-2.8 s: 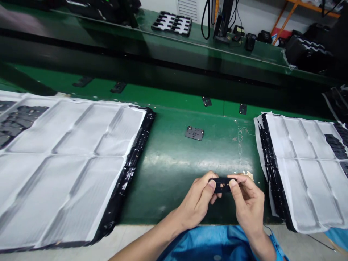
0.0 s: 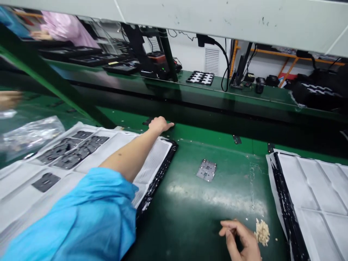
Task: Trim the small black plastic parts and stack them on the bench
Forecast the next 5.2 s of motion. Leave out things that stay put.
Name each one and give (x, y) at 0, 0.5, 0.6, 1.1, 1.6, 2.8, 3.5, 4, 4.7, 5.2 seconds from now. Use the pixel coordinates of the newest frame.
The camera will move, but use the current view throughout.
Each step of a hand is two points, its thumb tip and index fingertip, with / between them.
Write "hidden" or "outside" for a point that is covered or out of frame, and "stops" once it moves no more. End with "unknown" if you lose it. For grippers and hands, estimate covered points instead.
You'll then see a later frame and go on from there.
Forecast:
small black plastic plate: hidden hidden (175, 126) (184, 123) (254, 232) (276, 242) (285, 237) (287, 238) (283, 239) (281, 238)
right hand: (228, 228)/(219, 228) (227, 230)/(219, 229) (228, 233)/(219, 231) (233, 238)/(224, 232) (250, 220)/(246, 199) (258, 229)/(250, 221) (261, 225)/(253, 220) (263, 224)/(254, 222) (262, 226)/(253, 222) (266, 228)/(258, 234)

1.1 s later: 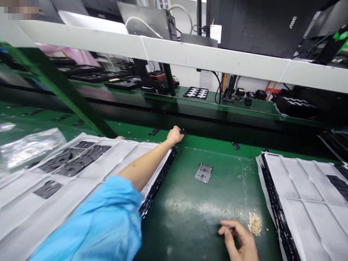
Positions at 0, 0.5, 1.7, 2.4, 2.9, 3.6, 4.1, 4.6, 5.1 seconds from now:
small black plastic plate: (182, 132) (250, 191) (268, 195) (275, 193) (274, 193) (269, 194) (265, 188) (261, 187) (259, 184)
left hand: (189, 134)/(185, 131) (231, 201)/(222, 213) (238, 214)/(231, 223) (244, 214)/(238, 223) (246, 216)/(240, 225) (245, 217)/(240, 226) (243, 213)/(239, 223) (238, 204)/(236, 223) (239, 207)/(239, 218)
right hand: (228, 226)/(221, 224) (240, 203)/(237, 189) (248, 213)/(241, 207) (251, 212)/(245, 209) (253, 210)/(246, 211) (253, 214)/(245, 212) (255, 213)/(249, 219) (253, 216)/(247, 224) (255, 212)/(252, 223)

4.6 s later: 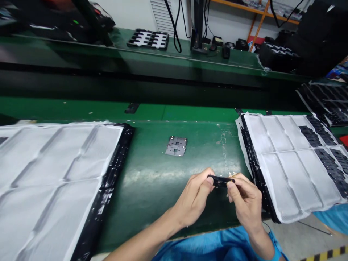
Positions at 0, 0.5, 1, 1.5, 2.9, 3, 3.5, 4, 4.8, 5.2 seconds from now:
small black plastic plate: (221, 181) (222, 179) (222, 178) (222, 180) (227, 175) (230, 172) (233, 174) (234, 172) (230, 175) (223, 176)
left hand: (212, 175)/(211, 193) (214, 177)/(214, 187) (216, 176)/(216, 180) (214, 174)/(215, 181) (218, 175)/(219, 179) (217, 175)/(219, 181) (224, 177)/(229, 164) (226, 168)/(231, 165) (225, 168)/(226, 170) (219, 170)/(219, 172)
right hand: (229, 182)/(223, 190) (231, 178)/(228, 188) (228, 176)/(229, 190) (229, 179)/(226, 191) (234, 175)/(230, 186) (238, 173)/(234, 186) (242, 174)/(238, 185) (241, 175)/(236, 181) (237, 177)/(233, 186) (232, 179)/(228, 171)

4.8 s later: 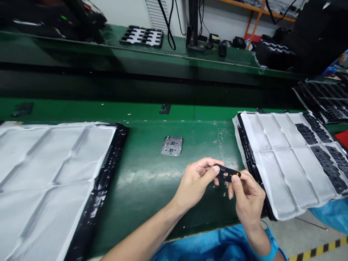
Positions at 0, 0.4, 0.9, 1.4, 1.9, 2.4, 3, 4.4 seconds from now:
small black plastic plate: (226, 174) (219, 175) (218, 181) (203, 187) (187, 197) (193, 192) (189, 193) (183, 188)
left hand: (221, 167)/(222, 169) (215, 169)/(215, 171) (210, 175)/(213, 177) (196, 186)/(199, 185) (181, 191)/(183, 195) (188, 191)/(190, 190) (184, 183)/(184, 195) (177, 182)/(179, 192)
right hand: (233, 176)/(230, 185) (228, 178)/(224, 170) (226, 176)/(222, 179) (212, 177)/(212, 185) (197, 186)/(203, 193) (204, 179)/(207, 186) (201, 184)/(203, 191) (191, 177)/(192, 183)

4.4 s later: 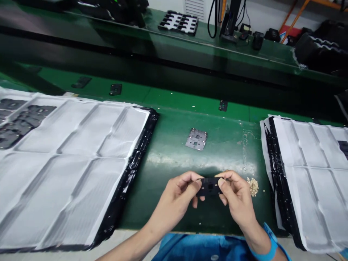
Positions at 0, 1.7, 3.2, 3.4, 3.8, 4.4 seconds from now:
small black plastic plate: (210, 186) (196, 148) stops
small black plastic plate: (116, 89) (132, 74) (249, 198) (242, 192) (245, 188) (247, 189)
left hand: (205, 179)/(204, 190) (156, 81)/(149, 84) (233, 193)/(220, 199) (232, 187)/(221, 197) (233, 185)/(225, 195) (234, 186)/(227, 196)

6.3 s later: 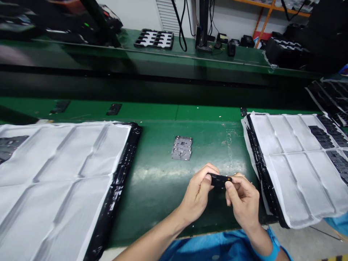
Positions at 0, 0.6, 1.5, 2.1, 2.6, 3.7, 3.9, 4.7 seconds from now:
small black plastic plate: (220, 181) (224, 179) (237, 170) (236, 173) (233, 174) (226, 180) (226, 181) (226, 184)
left hand: (212, 172)/(218, 184) (217, 178)/(224, 183) (228, 168)/(233, 164) (230, 167)/(235, 168) (229, 167)/(232, 170) (224, 173)/(224, 176) (224, 173)/(224, 177) (223, 179)/(225, 183)
right hand: (227, 182)/(223, 187) (232, 178)/(230, 185) (245, 174)/(243, 175) (243, 173)/(241, 179) (240, 175)/(238, 180) (235, 179)/(228, 179) (234, 179)/(227, 180) (235, 178)/(229, 184)

